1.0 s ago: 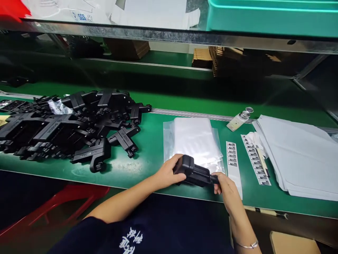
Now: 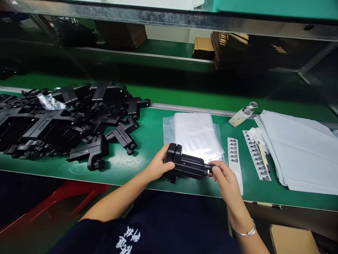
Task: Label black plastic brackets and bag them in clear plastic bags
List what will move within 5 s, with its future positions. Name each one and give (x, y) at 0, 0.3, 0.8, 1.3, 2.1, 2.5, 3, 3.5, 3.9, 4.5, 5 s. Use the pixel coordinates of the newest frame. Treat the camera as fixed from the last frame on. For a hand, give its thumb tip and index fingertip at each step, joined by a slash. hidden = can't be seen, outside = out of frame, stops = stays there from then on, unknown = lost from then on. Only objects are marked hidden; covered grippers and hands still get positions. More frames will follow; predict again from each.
black plastic bracket: (186, 164) (184, 164) (186, 161) (189, 158) (185, 152) (202, 167) (206, 167) (193, 164) (185, 161) (188, 152) (188, 152)
white label backing strip: (234, 164) (234, 164) (234, 164) (234, 164) (234, 164) (234, 164) (234, 164) (234, 164) (234, 164) (229, 184) (234, 186)
left hand: (174, 163)/(177, 149) (172, 155)/(175, 148) (176, 148)/(179, 145) (171, 145)/(179, 143) (168, 135)/(176, 140) (197, 155)/(200, 140) (187, 176)/(190, 141) (179, 147)/(188, 154) (184, 141)/(188, 145) (218, 178)/(221, 176) (240, 189)/(239, 187)
right hand: (212, 166)/(208, 166) (209, 171)/(207, 163) (209, 163)/(205, 170) (207, 162)/(206, 159) (198, 167)/(202, 155) (212, 160)/(204, 158) (216, 181)/(225, 160) (205, 169)/(208, 161) (210, 175)/(216, 156) (239, 203)/(242, 205) (247, 194)/(242, 189)

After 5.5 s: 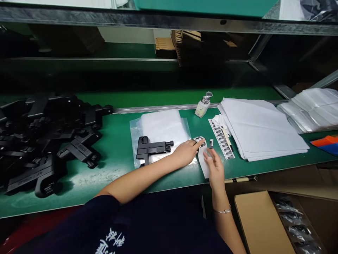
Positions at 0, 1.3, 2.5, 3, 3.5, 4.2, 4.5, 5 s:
black plastic bracket: (152, 149) (147, 149) (148, 150) (150, 150) (163, 151) (185, 155) (150, 173) (164, 157)
white label backing strip: (203, 157) (195, 146) stops
small barcode label: (211, 143) (149, 150) (148, 152) (150, 151) (168, 154) (192, 159) (157, 172) hidden
left hand: (199, 153)/(205, 142) (141, 148)/(143, 138) (140, 160)/(147, 154) (139, 162)/(144, 154) (141, 157)/(143, 157) (143, 150)/(145, 154) (142, 153)/(146, 156) (143, 149)/(143, 151)
right hand: (210, 157)/(210, 149) (152, 146)/(154, 151) (156, 149)/(156, 141) (161, 152)/(160, 142) (168, 157)/(169, 146) (189, 165)/(192, 153) (160, 178)/(159, 166) (167, 160)/(165, 159)

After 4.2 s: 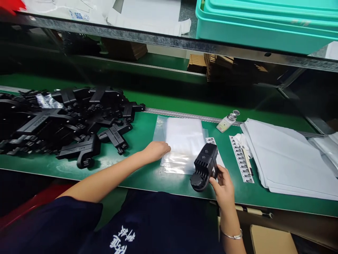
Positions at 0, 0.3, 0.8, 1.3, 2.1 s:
black plastic bracket: (206, 165) (172, 174) (186, 162) (177, 164) (188, 150)
small barcode label: (213, 171) (180, 174) hidden hidden hidden
left hand: (167, 151)/(167, 154) (166, 153)/(168, 157) (167, 149)/(165, 151) (166, 152)/(168, 155) (180, 156)/(186, 152)
right hand: (210, 176)/(214, 166) (182, 181)/(182, 169) (191, 165)/(187, 164) (183, 169)/(183, 164) (187, 159)/(194, 154)

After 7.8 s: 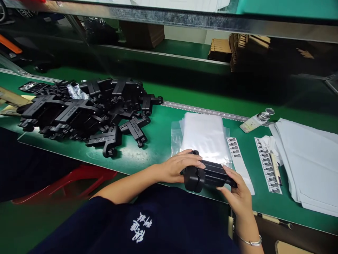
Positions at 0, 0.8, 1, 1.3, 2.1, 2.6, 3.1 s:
black plastic bracket: (207, 175) (193, 161) (193, 160) (192, 159) (193, 159) (188, 148) (203, 155)
left hand: (193, 179)/(202, 167) (181, 157)/(184, 143) (182, 160)/(184, 143) (185, 158)/(184, 143) (182, 141)/(185, 142) (173, 130)/(181, 138) (189, 139)/(194, 137)
right hand: (219, 183)/(224, 172) (215, 177)/(217, 167) (220, 172)/(217, 165) (217, 167)/(214, 163) (210, 167)/(208, 162) (196, 166)/(191, 173) (218, 163)/(219, 151)

